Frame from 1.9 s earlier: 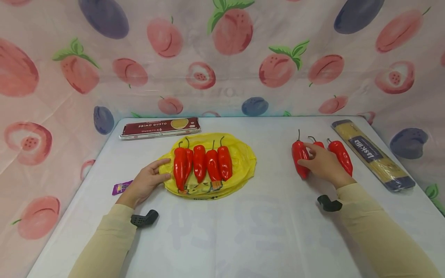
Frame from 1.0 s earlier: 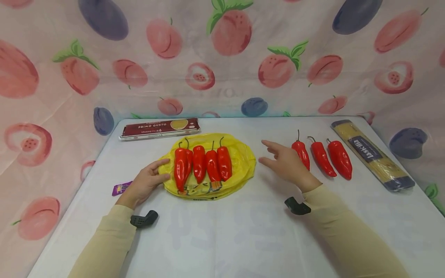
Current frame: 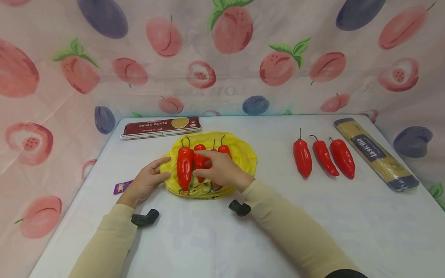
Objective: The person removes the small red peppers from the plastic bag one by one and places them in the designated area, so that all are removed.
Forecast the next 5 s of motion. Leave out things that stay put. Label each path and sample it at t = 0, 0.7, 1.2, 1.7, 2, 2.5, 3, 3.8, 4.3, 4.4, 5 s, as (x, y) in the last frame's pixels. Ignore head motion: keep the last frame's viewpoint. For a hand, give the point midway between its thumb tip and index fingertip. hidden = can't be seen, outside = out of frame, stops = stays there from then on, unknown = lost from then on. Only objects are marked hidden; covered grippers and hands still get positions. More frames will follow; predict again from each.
small red pepper: (185, 167) (185, 167) (184, 167) (185, 167) (188, 164) (200, 158) (228, 152) (268, 150) (274, 154) (273, 155) (269, 158)
right hand: (195, 162) (182, 165) (180, 165) (184, 165) (187, 162) (199, 155) (228, 150) (267, 148) (273, 152) (273, 153) (270, 155)

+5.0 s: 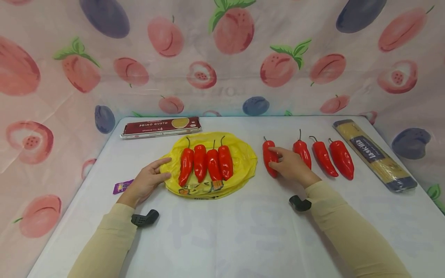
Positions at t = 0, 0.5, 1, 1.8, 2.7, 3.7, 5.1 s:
right hand: (270, 156) (268, 156) (273, 154) (253, 153) (224, 160) (219, 162) (220, 153)

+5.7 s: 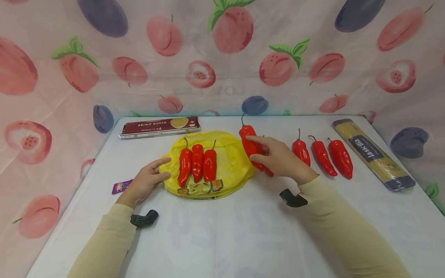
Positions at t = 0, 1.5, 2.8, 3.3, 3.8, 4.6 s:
small red pepper: (253, 148) (347, 169) (344, 184) stops
right hand: (249, 148) (347, 164) (347, 180) (349, 181) (350, 169) (287, 154)

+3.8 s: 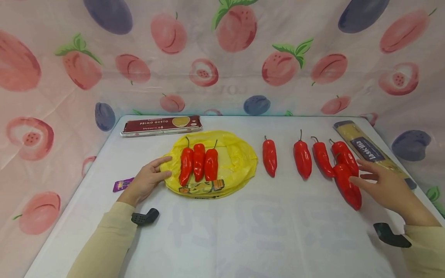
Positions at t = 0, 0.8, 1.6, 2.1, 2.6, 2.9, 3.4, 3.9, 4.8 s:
small red pepper: (211, 165) (211, 165) (211, 165) (211, 165) (211, 164) (214, 162) (218, 161) (221, 155) (272, 151)
right hand: (352, 171) (289, 154) (228, 157) (212, 162) (209, 162) (209, 161) (214, 160) (217, 153) (269, 149)

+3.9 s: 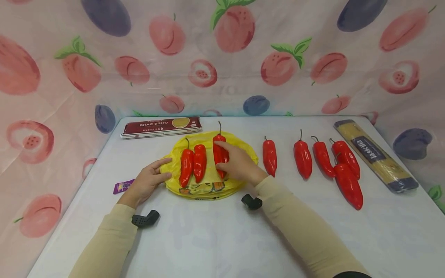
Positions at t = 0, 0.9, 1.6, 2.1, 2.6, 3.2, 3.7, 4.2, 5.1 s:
small red pepper: (221, 156) (272, 152) (294, 172) (293, 175) (290, 178) (311, 170) (324, 175) (322, 181) (318, 179)
right hand: (217, 154) (269, 150) (303, 163) (296, 172) (291, 174) (312, 167) (326, 171) (325, 175) (320, 175)

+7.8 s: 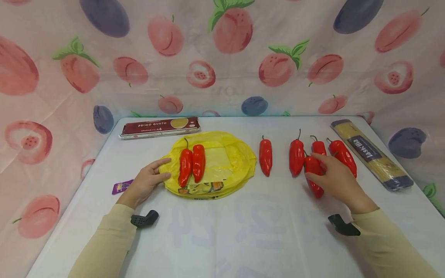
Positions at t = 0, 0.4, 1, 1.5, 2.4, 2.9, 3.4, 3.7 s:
right hand: (308, 166) (283, 156) (231, 157) (205, 161) (195, 164) (199, 164) (205, 164) (202, 161)

